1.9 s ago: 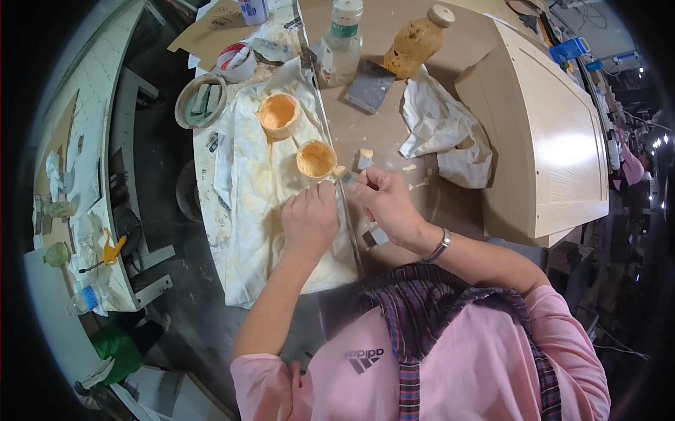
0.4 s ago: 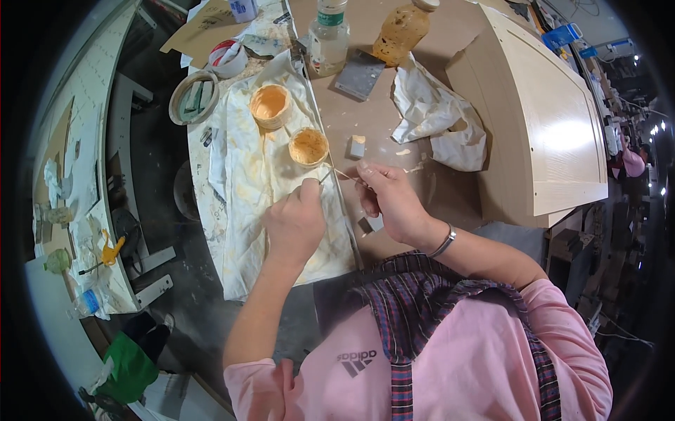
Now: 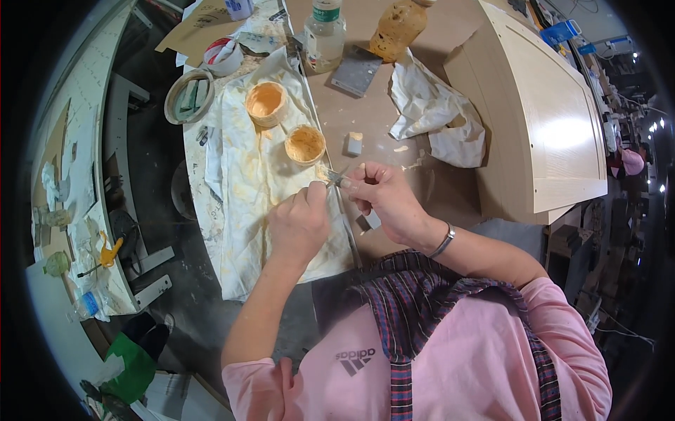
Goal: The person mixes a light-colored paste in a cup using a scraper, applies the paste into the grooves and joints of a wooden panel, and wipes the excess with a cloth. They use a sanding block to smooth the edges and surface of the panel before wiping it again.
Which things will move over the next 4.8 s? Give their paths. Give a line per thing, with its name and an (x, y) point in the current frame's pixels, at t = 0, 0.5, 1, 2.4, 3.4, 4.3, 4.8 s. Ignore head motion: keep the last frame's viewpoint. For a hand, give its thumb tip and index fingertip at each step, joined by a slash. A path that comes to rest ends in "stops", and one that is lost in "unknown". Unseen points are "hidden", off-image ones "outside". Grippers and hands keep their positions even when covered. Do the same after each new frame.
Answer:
metal scraper with paste-coated tip: (339, 179) (345, 170) (366, 171) (360, 198) (358, 175) (445, 178) (444, 123)
dark flat metal blade: (327, 185) (321, 205) (316, 225) stops
white wiping cloth: (435, 108) (435, 108) (435, 108) (435, 108) (435, 108) (443, 104) (416, 111)
left hand: (317, 195)/(316, 193) (288, 182)/(288, 181) (282, 175)/(277, 171) (265, 139)/(264, 135) (335, 193)/(331, 188) (436, 134)/(438, 99) (439, 164)/(450, 158)
right hand: (343, 181)/(351, 187) (351, 177)/(356, 181) (374, 175)/(380, 182) (370, 203)/(374, 205) (369, 182)/(371, 184) (455, 183)/(455, 187) (454, 129)/(454, 126)

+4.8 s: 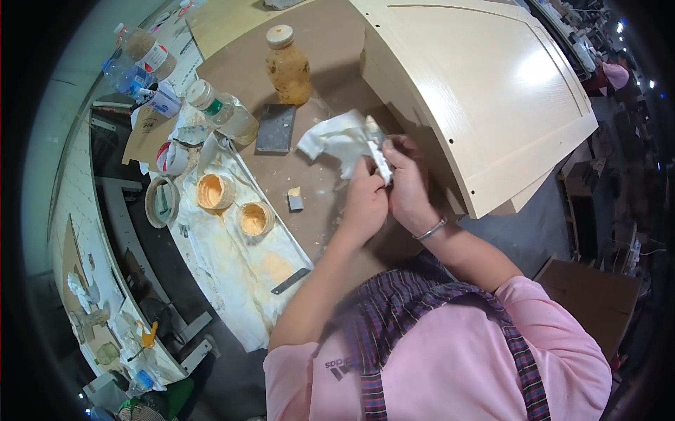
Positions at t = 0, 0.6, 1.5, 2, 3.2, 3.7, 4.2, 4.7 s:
metal scraper with paste-coated tip: (379, 139) (366, 123) (238, 235) (246, 229) (242, 224) stops
white wiping cloth: (344, 141) (338, 167) (343, 162) (362, 157) stops
clear bottle with green label: (225, 114) (225, 114) (225, 114) (225, 114) (194, 207) (200, 237) (201, 232) (206, 231)
left hand: (384, 186)/(393, 174) (353, 220)/(353, 184) (234, 252)/(227, 229) (238, 234)/(238, 228) (201, 217)/(192, 181) (195, 250)/(208, 217) (197, 241)/(210, 211) (205, 236)/(218, 209)
right hand: (384, 144)/(384, 141) (367, 126)/(369, 128) (351, 187)/(346, 152) (298, 233)/(287, 211) (277, 232)/(268, 200) stops

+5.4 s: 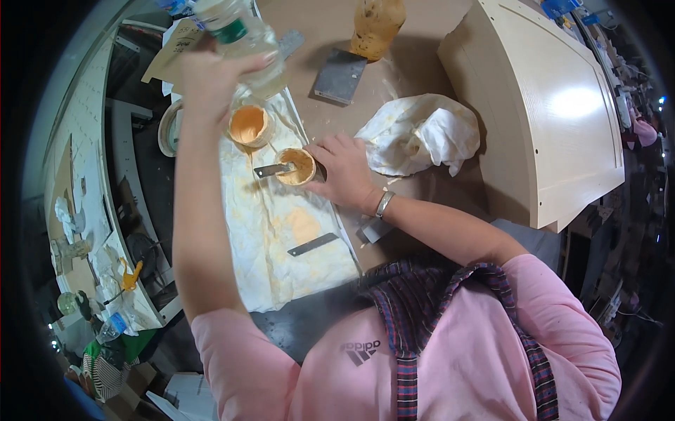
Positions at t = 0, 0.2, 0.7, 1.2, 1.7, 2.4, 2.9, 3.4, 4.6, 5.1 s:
metal scraper with paste-coated tip: (274, 169) (274, 169) (274, 175) (282, 169) (281, 177) (295, 172) (297, 186) (283, 182) (276, 190) (289, 195)
clear bottle with green label: (246, 47) (293, 35) (304, 37) stops
small cup of light tan paste: (296, 167) (295, 169) (294, 169) (296, 169) (297, 171) (302, 170) (297, 172) (297, 174) (295, 181) (296, 186)
left hand: (271, 56)/(251, 34) (321, 39)/(299, 19) (271, 185)/(258, 175) (279, 168)/(278, 168) (283, 180)/(281, 181) (289, 179)/(288, 175) (298, 191)/(298, 187) (289, 191)/(290, 186) (271, 204)/(269, 195) (284, 198)/(286, 199)
right hand: (307, 186)/(308, 151) (309, 188)/(308, 153) (306, 190)/(305, 153) (306, 190)/(304, 152) (311, 188)/(305, 151) (314, 188)/(307, 153) (309, 193)/(302, 157) (309, 194)/(303, 156) (313, 192)/(296, 160) (311, 192)/(289, 166)

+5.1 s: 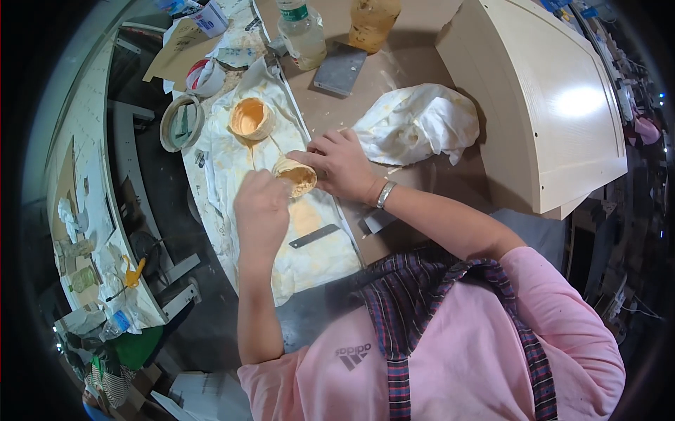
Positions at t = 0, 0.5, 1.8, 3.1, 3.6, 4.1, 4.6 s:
metal scraper with paste-coated tip: (289, 184) (282, 180) (284, 181) (279, 188) (241, 193) (326, 181) (468, 159)
small cup of light tan paste: (296, 177) (293, 172) (293, 179) (292, 174) (287, 165) (295, 162) (295, 162)
left hand: (285, 188)/(286, 189) (284, 192)/(288, 191) (274, 190)/(274, 192) (265, 196)/(264, 190) (233, 207)/(235, 207) (312, 186)/(311, 162) (470, 185)/(463, 159)
right hand: (312, 183)/(290, 157) (313, 182)/(295, 151) (309, 181)/(286, 160) (311, 182)/(292, 155) (312, 170)/(303, 140) (451, 248)/(448, 239) (635, 200)/(617, 174)

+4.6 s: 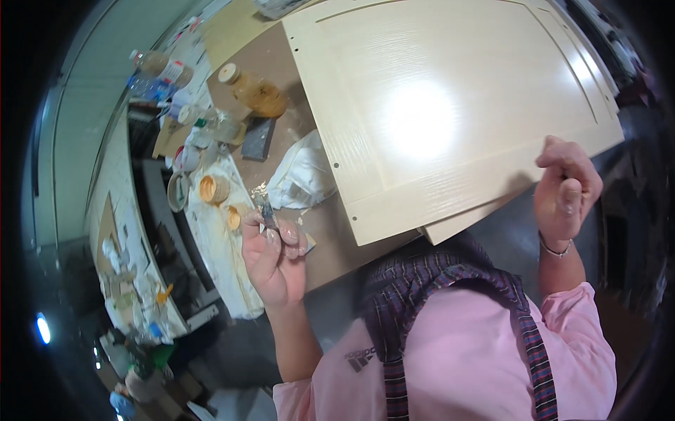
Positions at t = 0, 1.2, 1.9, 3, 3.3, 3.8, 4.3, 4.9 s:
metal scraper with paste-coated tip: (267, 213) (258, 187) (211, 235) (290, 142) (317, 117) (319, 106) (333, 119) (342, 115)
white wiping cloth: (302, 174) (302, 174) (303, 157) (524, 98) (522, 91) (517, 96) stops
left hand: (270, 232)/(261, 214) (260, 202)/(270, 195) (209, 240)/(220, 229) (291, 161)/(291, 148) (310, 135)/(305, 110) (305, 125)/(307, 97) (329, 137)/(323, 118) (343, 133)/(336, 116)
right hand: (570, 191)/(544, 155) (486, 147)/(494, 144) (305, 202)/(292, 188) (555, 127)/(550, 90) (561, 105)/(552, 91) (563, 108)/(544, 95) stops

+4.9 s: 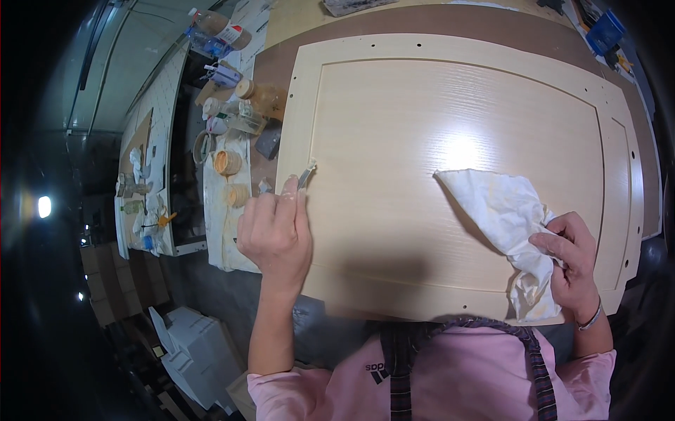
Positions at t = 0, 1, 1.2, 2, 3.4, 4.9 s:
metal scraper with paste-coated tip: (305, 179) (316, 177) (351, 191) (602, 104) (349, 159) (345, 163)
white wiping cloth: (506, 223) (505, 220) (485, 206) (528, 224) (243, 259) (255, 254)
left hand: (300, 195)/(297, 181) (309, 203)/(308, 177) (340, 219)/(327, 177) (546, 289)/(566, 258) (209, 299)/(216, 290) (222, 282)/(234, 266)
right hand: (555, 261)/(538, 237) (563, 262)/(544, 234) (477, 284)/(462, 256) (620, 134)/(585, 136) (368, 161)/(377, 163) (364, 166)/(382, 171)

